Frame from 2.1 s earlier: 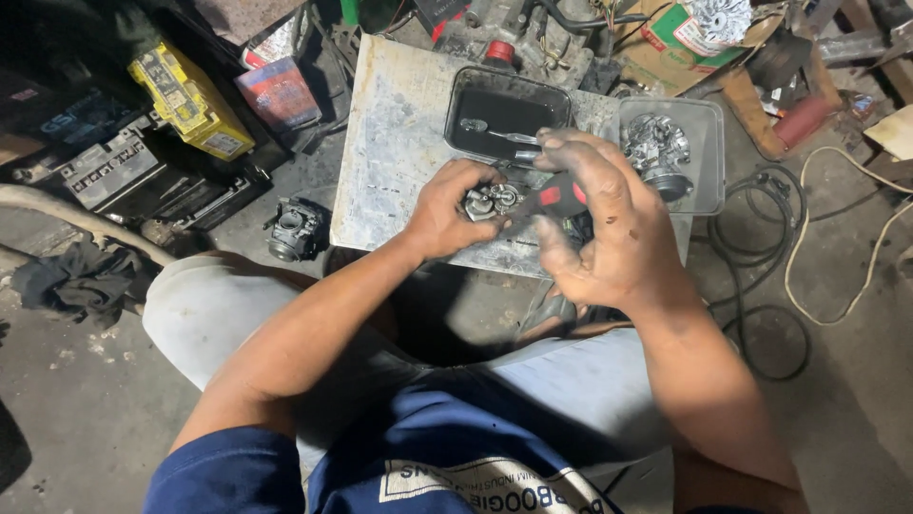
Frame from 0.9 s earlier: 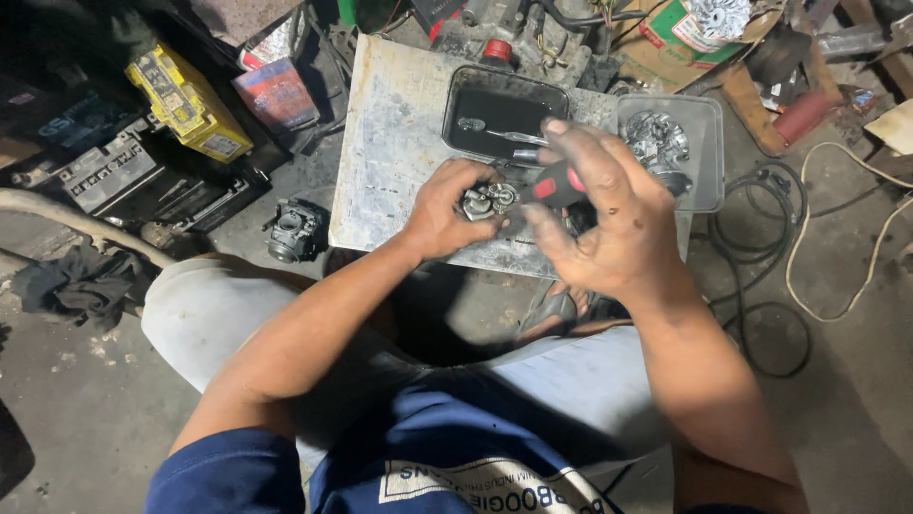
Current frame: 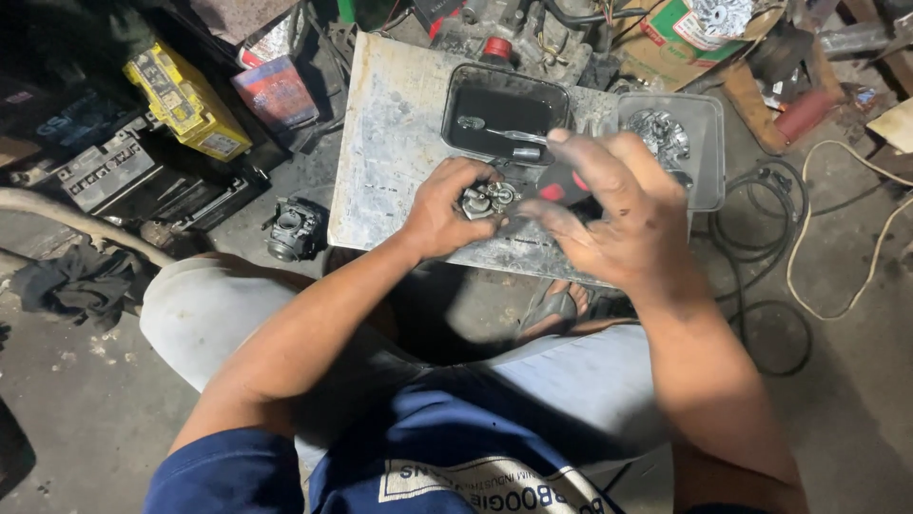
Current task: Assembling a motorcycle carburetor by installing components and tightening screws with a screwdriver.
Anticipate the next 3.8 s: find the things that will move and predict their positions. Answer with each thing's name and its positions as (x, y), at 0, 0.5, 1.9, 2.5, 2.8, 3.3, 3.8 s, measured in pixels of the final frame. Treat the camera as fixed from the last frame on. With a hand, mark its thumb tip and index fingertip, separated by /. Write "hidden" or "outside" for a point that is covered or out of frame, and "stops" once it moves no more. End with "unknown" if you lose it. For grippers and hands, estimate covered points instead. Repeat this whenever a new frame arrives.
right hand: (521, 211)/(558, 134) (533, 206)/(554, 140) (538, 210)/(572, 123) (514, 209)/(565, 133) (551, 208)/(570, 123) (517, 214)/(561, 156) (537, 210)/(558, 150)

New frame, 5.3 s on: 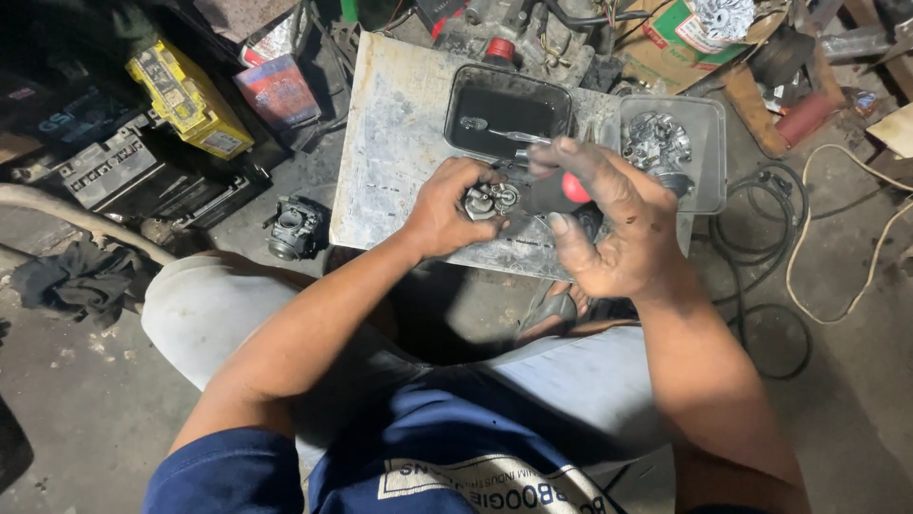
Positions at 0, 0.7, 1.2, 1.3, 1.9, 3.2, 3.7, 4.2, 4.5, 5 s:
right hand: (556, 218)/(562, 145) (560, 208)/(570, 137) (510, 220)/(544, 158) (521, 222)/(554, 155) (511, 213)/(545, 160) (553, 215)/(564, 141) (545, 217)/(560, 148) (525, 217)/(549, 159) (535, 219)/(562, 146) (518, 207)/(555, 149)

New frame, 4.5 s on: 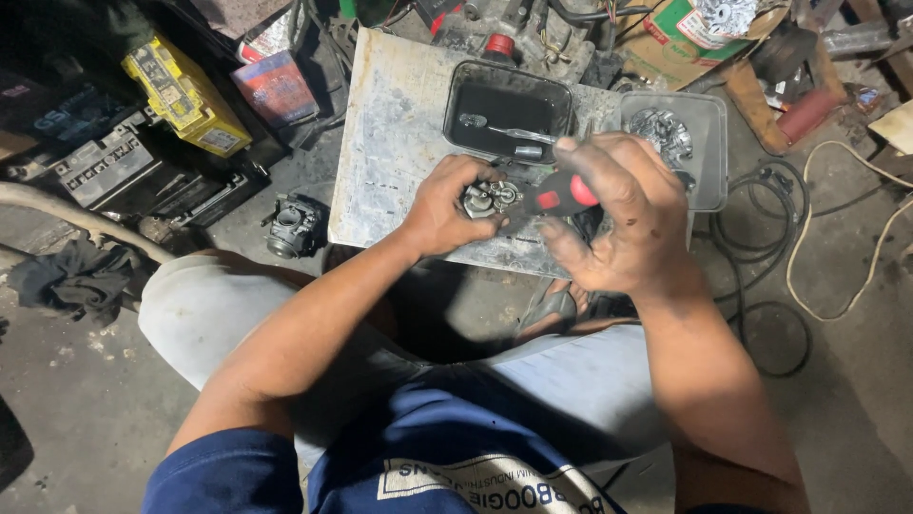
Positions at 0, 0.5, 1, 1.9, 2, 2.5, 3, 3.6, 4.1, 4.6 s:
right hand: (536, 218)/(563, 144) (518, 205)/(556, 147) (522, 209)/(564, 150) (526, 224)/(548, 156) (551, 221)/(550, 153) (524, 211)/(545, 159) (550, 215)/(553, 147) (521, 216)/(547, 159) (527, 211)/(552, 165) (538, 217)/(551, 161)

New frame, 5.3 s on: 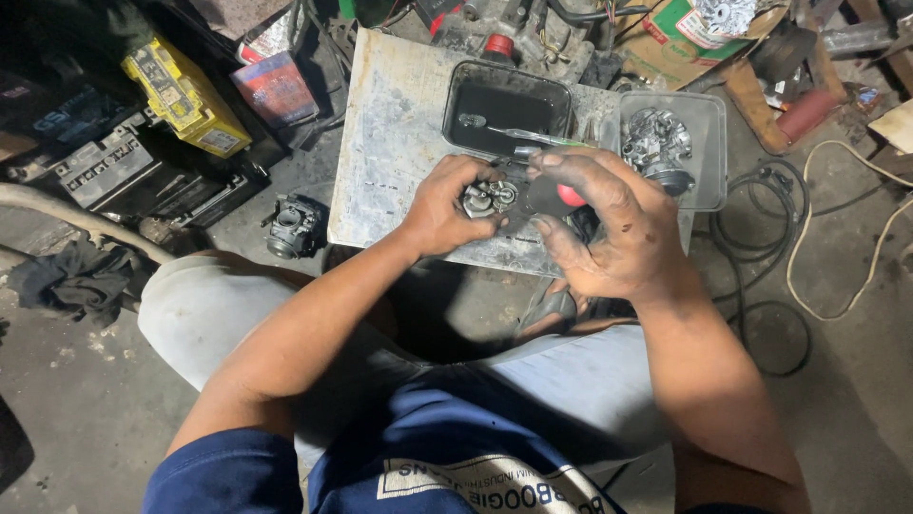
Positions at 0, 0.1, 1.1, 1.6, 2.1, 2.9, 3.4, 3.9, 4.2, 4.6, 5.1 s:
red and black screwdriver: (546, 197) (546, 197) (546, 198) (544, 201) (546, 195) (551, 198) (556, 193) (553, 194) (555, 191) (553, 191) (562, 180)
right hand: (533, 223)/(550, 160) (534, 224)/(549, 160) (536, 222)/(553, 161) (533, 229)/(545, 168) (534, 223)/(554, 165) (547, 229)/(556, 165) (547, 220)/(567, 158) (547, 224)/(566, 155) (548, 221)/(569, 157) (543, 219)/(569, 153) (547, 207)/(583, 127)

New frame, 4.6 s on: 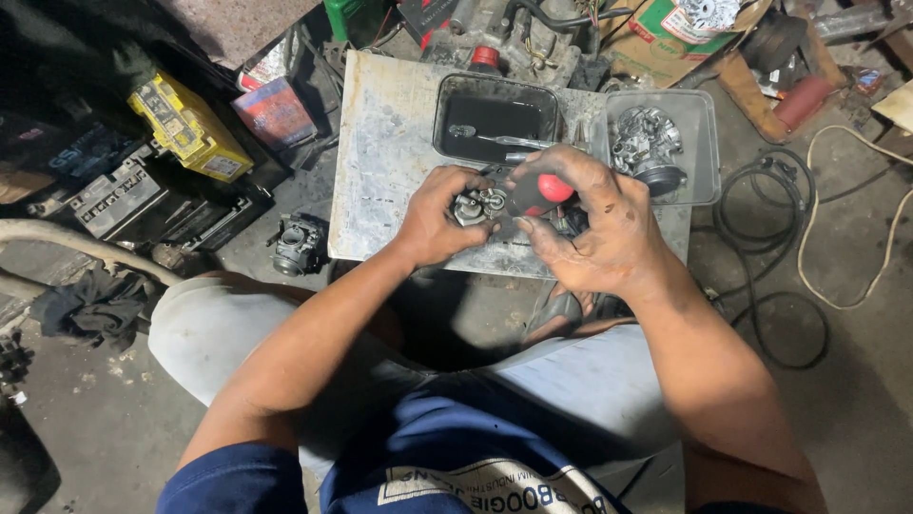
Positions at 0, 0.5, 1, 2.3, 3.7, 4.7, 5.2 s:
red and black screwdriver: (534, 196) (542, 184) (549, 175) (571, 158) (581, 143) (587, 137) (569, 164)
right hand: (527, 223)/(544, 158) (530, 212)/(557, 132) (535, 208)/(557, 136) (558, 189)/(584, 126) (559, 169)/(615, 111) (565, 163)/(624, 105) (557, 193)/(597, 127)

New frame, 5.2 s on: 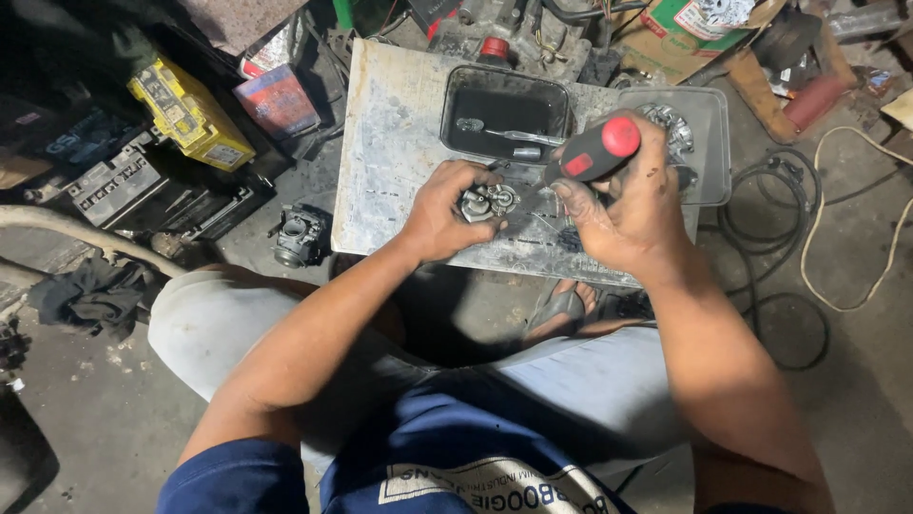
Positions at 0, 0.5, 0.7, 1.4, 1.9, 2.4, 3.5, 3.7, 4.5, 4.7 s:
right hand: (566, 190)/(609, 122) (562, 200)/(595, 135) (555, 195)/(608, 131) (579, 174)/(615, 108) (586, 173)/(607, 102) (570, 160)/(585, 86) (541, 172)/(576, 110) (549, 181)/(580, 105) (561, 170)/(582, 104) (535, 173)/(577, 112)

